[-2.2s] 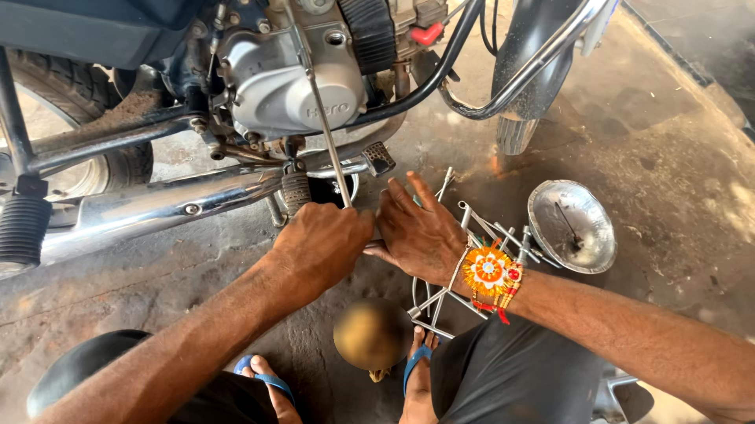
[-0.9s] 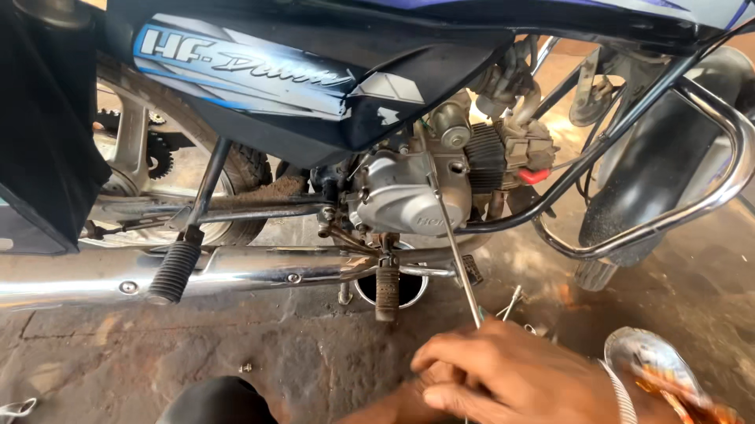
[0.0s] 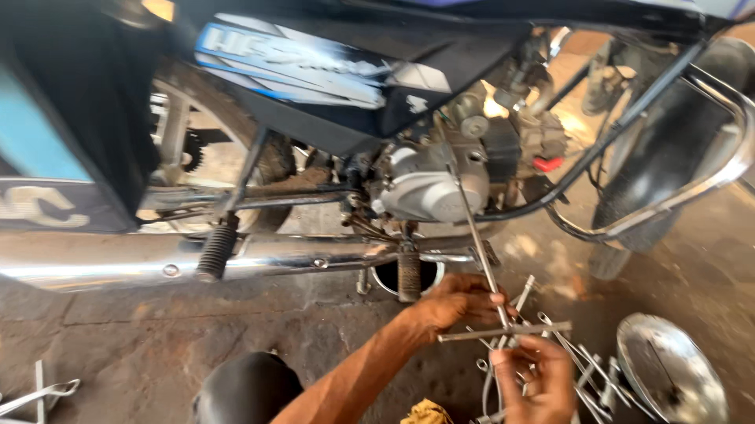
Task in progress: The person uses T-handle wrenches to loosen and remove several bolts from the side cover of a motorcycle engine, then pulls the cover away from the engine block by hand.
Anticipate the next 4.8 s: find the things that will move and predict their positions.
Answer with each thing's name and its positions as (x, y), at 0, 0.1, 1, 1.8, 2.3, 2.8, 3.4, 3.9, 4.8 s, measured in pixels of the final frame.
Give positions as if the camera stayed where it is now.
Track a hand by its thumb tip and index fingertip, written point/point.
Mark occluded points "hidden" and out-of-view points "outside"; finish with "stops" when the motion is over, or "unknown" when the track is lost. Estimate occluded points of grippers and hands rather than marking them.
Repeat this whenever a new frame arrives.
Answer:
long steel T-handle socket wrench: (484, 261) (487, 266) (484, 265) (484, 269) (489, 269) (484, 259) (486, 269) (504, 294) (516, 257)
left hand: (501, 299)/(504, 299) (500, 299)/(502, 297) (483, 269)/(491, 266) (476, 251)/(488, 252) (503, 296)/(513, 302) (493, 278)/(502, 280) (499, 280)/(508, 280) (516, 299)/(530, 303) (530, 280)/(526, 271)
right hand: (492, 354)/(510, 330) (510, 337)/(522, 328) (490, 386)/(473, 390) (550, 344)/(496, 359) (504, 347)/(500, 325) unknown

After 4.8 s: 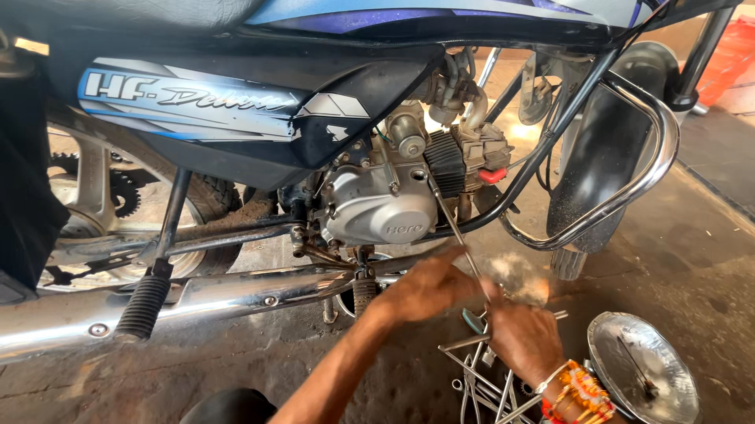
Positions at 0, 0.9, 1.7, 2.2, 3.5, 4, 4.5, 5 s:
left hand: (478, 285)/(477, 273) (487, 323)/(488, 296) (524, 320)/(506, 282) (470, 261)/(461, 248) (489, 284)/(491, 285) (494, 284)/(499, 286) (484, 265)/(488, 263) (479, 259)/(483, 261)
right hand: (496, 308)/(497, 294) (506, 317)/(516, 315) (496, 327)/(495, 286) (478, 289)/(470, 294) (499, 332)/(518, 311) (525, 342)/(545, 317) outside (478, 385)/(467, 404)

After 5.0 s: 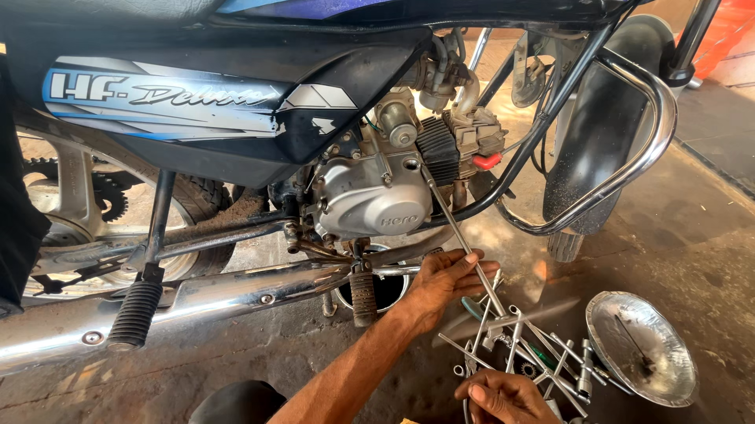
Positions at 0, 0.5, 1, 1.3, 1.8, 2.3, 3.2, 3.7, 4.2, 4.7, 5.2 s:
long steel T-handle socket wrench: (468, 252) (467, 256) (465, 264) (467, 264) (482, 305) (466, 293) (463, 299) (460, 299) (474, 293) (470, 296) (468, 295)
left hand: (474, 255)/(479, 256) (472, 257)/(476, 259) (469, 258)/(480, 260) (469, 255)/(478, 261) (480, 294)/(489, 296) (470, 282)/(477, 287) (483, 365)/(473, 365) (501, 357)/(507, 348) (489, 318)/(492, 319) (484, 318)/(486, 320) (476, 306)/(478, 304)
right hand: (478, 383)/(467, 402) (477, 387)/(466, 400) (485, 379)/(475, 391) (500, 373)/(490, 379) (488, 348)/(493, 347) (475, 344)/(482, 329) (487, 361)/(516, 361) (448, 392)/(454, 378) (500, 363)/(487, 343) (492, 371)/(478, 347) outside

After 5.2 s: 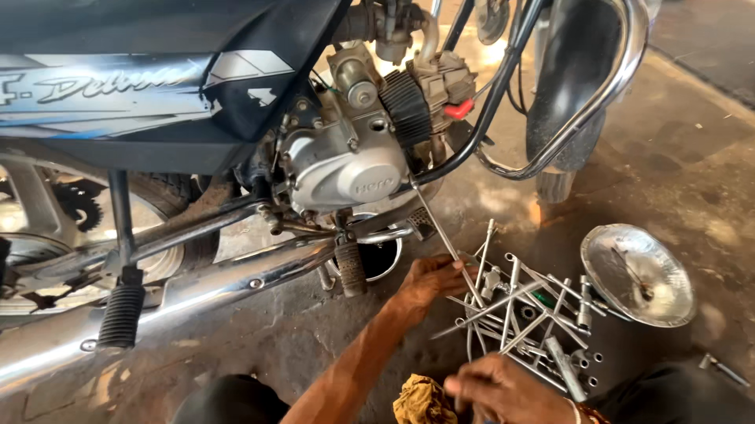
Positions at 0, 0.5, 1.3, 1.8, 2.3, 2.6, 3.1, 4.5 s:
long steel T-handle socket wrench: (454, 256) (455, 257) (459, 262) (460, 263) (455, 266) (453, 267) (441, 275) (409, 262)
left hand: (461, 265)/(466, 263) (460, 259)/(465, 257) (461, 256)/(467, 256) (461, 256)/(469, 255) (454, 252)/(463, 252) (453, 253)/(462, 255) (443, 270)/(455, 274) (407, 251)/(412, 251)
right hand: (464, 403)/(459, 399) (446, 379)/(455, 396) (496, 331)/(477, 352) (513, 314)/(478, 338) (498, 356)/(482, 345) (496, 340)/(501, 330) (448, 334)/(448, 330) (412, 299)/(422, 298)

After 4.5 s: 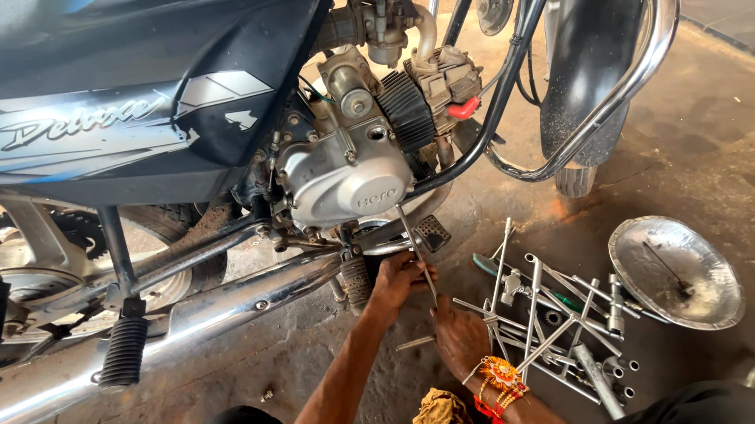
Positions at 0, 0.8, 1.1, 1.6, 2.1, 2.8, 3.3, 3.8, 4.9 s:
long steel T-handle socket wrench: (426, 273) (436, 273) (435, 270) (428, 266) (422, 264) (432, 271) (432, 270) (432, 269) (429, 258)
left hand: (422, 262)/(428, 261) (443, 346)/(439, 285) (444, 349)/(451, 309) (456, 335)/(454, 324) (461, 322)/(453, 299) (445, 309)/(444, 283) (445, 291)/(449, 288) (445, 289)/(450, 288) (446, 277)/(450, 275)
right hand: (431, 313)/(442, 311) (440, 321)/(446, 283) (460, 323)/(478, 333) (464, 331)/(462, 325) (473, 322)/(475, 321) (460, 317)/(454, 316) (460, 345)/(466, 324) (446, 328)/(458, 307) (450, 327)/(454, 306)

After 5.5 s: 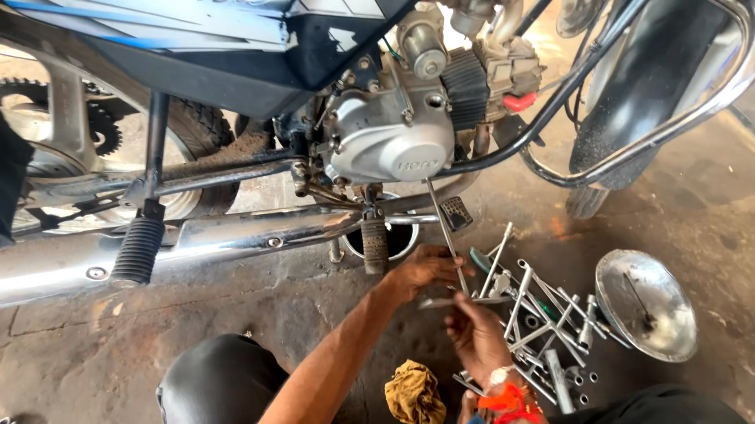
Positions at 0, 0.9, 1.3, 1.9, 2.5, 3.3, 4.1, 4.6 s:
long steel T-handle socket wrench: (451, 245) (449, 249) (450, 249) (449, 250) (450, 254) (447, 259) (445, 261) (415, 260)
left hand: (461, 260)/(461, 258) (463, 261)/(463, 262) (463, 269)/(461, 272) (455, 254)/(459, 258) (453, 249)/(459, 254) (450, 247)/(456, 252) (452, 258)/(456, 263) (421, 261)/(427, 263)
right hand: (459, 300)/(461, 300) (475, 311)/(487, 301) (453, 331)/(458, 300) (433, 365)/(431, 385) (463, 324)/(451, 335) (480, 324)/(463, 331) (450, 323)/(446, 315) (420, 316)/(424, 312)

